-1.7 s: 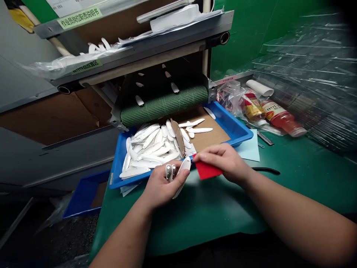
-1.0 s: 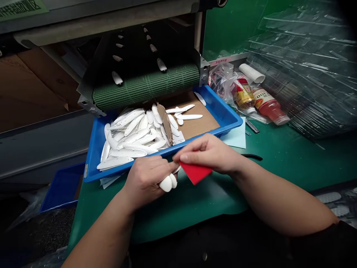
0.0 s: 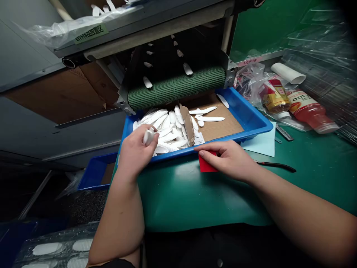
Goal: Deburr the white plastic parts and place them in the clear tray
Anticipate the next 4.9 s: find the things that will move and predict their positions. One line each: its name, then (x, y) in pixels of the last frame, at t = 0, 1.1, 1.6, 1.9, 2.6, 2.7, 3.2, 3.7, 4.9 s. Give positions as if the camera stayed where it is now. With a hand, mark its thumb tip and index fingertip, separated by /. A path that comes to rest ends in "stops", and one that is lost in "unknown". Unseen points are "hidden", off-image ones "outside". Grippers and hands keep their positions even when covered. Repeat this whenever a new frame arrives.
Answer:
red square scraper card: (208, 162) (208, 163) (221, 149) (225, 151) (220, 149) (219, 158) (218, 152) (215, 153) (212, 163)
bunch of white plastic parts: (149, 136) (184, 163) (187, 165) (192, 171) (196, 175) (194, 175) (195, 176) (161, 149) (185, 161)
left hand: (158, 135)/(156, 135) (187, 165)/(183, 166) (203, 168)/(196, 175) (204, 172)/(201, 178) (193, 169)/(196, 174) (191, 169)/(195, 175) (186, 171)/(191, 177) (165, 147)/(170, 141) (196, 164)/(192, 159)
right hand: (200, 153)/(193, 152) (197, 153)/(204, 160) (215, 138)/(207, 144) (212, 141)/(205, 142) (214, 145)/(208, 142) (209, 147)/(202, 145) (214, 149)/(205, 147) (211, 143)/(205, 140) (200, 158)/(198, 154)

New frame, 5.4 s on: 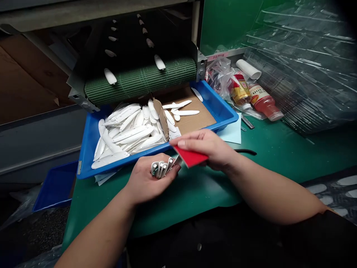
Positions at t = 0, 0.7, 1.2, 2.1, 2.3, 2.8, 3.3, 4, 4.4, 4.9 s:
red square scraper card: (191, 156) (201, 151) (195, 144) (182, 157) (181, 156) (184, 160) (197, 156) (195, 146) (195, 165) (193, 157)
bunch of white plastic parts: (162, 167) (169, 175) (172, 171) (113, 133) (108, 135) (154, 165) (159, 169) (171, 187) (177, 189) (174, 180)
left hand: (178, 168)/(173, 176) (175, 172)/(177, 174) (169, 168)/(172, 171) (122, 137)/(115, 142) (118, 136)/(112, 144) (168, 168)/(155, 174) (171, 171)/(168, 176) (174, 180)/(165, 187) (175, 183)/(166, 190) (170, 176)/(162, 185)
right hand: (179, 144)/(173, 142) (183, 142)/(177, 140) (190, 138)/(182, 135) (177, 150)/(169, 148) (176, 149)/(169, 148) (171, 152)/(172, 152) (182, 138)/(174, 139) (183, 142)/(178, 141) (186, 154)/(180, 155) (180, 150)/(175, 149)

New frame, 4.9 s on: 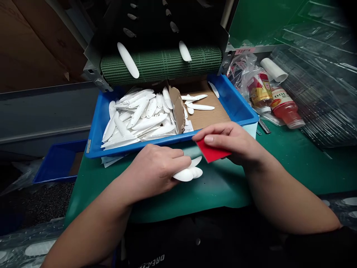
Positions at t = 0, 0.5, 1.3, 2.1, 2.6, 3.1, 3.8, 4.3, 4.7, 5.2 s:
red square scraper card: (213, 151) (204, 142) (197, 145) (211, 146) (203, 147) (221, 133) (213, 151) (219, 161) (206, 151) (195, 157)
bunch of white plastic parts: (189, 172) (165, 147) (155, 114) (176, 140) (176, 147) (178, 150) (182, 163) (176, 157) (172, 152) (120, 97)
left hand: (184, 167)/(175, 175) (173, 149)/(177, 133) (156, 123)/(156, 113) (196, 144)/(187, 136) (195, 153)/(185, 145) (189, 158)/(183, 159) (186, 165)/(195, 160) unknown
right hand: (201, 141)/(191, 141) (200, 134)/(192, 135) (197, 137)/(187, 136) (199, 139)/(197, 141) (191, 139)/(196, 145) (214, 124)/(205, 129) (203, 133)/(197, 135) (206, 143)/(197, 145) (202, 145)/(194, 145) (194, 150)/(184, 151)

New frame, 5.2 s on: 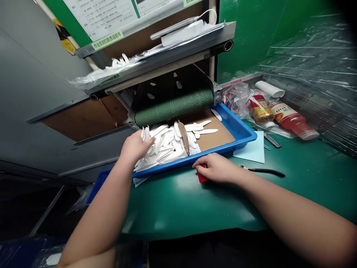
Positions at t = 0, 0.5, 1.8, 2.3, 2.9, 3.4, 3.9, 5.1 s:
red square scraper card: (202, 175) (201, 175) (207, 173) (215, 177) (217, 176) (206, 166) stops
bunch of white plastic parts: (146, 136) (153, 133) (188, 182) (190, 185) (191, 184) (181, 169) (184, 170) (163, 160)
left hand: (155, 139)/(149, 140) (162, 141)/(157, 139) (191, 182)/(194, 183) (191, 181)/(193, 183) (190, 182)/(194, 184) (187, 174)/(185, 175) (196, 175)/(197, 174) (178, 161)/(175, 158)
right hand: (200, 169)/(193, 170) (197, 169)/(192, 171) (198, 156)/(197, 157) (200, 161)/(198, 163) (201, 165)/(198, 166) (197, 160)/(193, 160) (195, 164)/(192, 157) (195, 156)/(192, 155)

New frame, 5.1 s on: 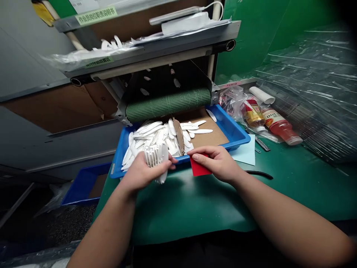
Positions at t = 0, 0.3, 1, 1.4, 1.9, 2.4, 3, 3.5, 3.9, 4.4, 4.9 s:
red square scraper card: (200, 166) (197, 167) (197, 168) (199, 163) (200, 166) (198, 171) (211, 178) (214, 176) (210, 163) (202, 159) (200, 160)
bunch of white plastic parts: (157, 159) (147, 134) (157, 138) (154, 134) (165, 152) (179, 168) (185, 185) (189, 187) (193, 190) (168, 159) (137, 133)
left hand: (174, 160)/(170, 157) (152, 142)/(146, 140) (158, 147)/(154, 139) (155, 144)/(153, 136) (177, 157)/(171, 153) (188, 175)/(184, 171) (187, 184)/(197, 181) (185, 181)/(197, 179) (183, 184)/(197, 182) (179, 165)/(178, 150) (148, 141)/(138, 134)
right hand: (192, 155)/(188, 154) (187, 162)/(188, 163) (188, 159)/(187, 162) (192, 151)/(190, 158) (191, 159)/(191, 159) (187, 163)/(191, 167) (196, 157)/(195, 157) (197, 157)/(198, 158) (200, 159)/(202, 161) (196, 151)/(196, 151) (196, 153)/(193, 153)

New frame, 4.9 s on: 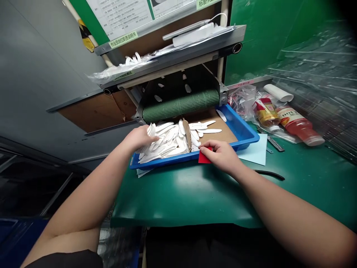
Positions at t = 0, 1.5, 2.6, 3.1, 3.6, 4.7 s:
red square scraper card: (205, 156) (201, 163) (212, 164) (214, 164) (216, 160) (207, 156)
bunch of white plastic parts: (152, 132) (185, 160) (190, 172) (192, 174) (191, 173) (152, 140)
left hand: (160, 138)/(153, 133) (193, 164)/(189, 159) (190, 171)/(198, 170) (189, 172)/(196, 171) (190, 174)/(196, 171) (163, 141)/(161, 137)
right hand: (201, 149)/(199, 150) (191, 158)/(199, 160) (202, 149)/(202, 151) (202, 151)/(203, 153) (205, 155)/(209, 157) (199, 147)/(201, 152)

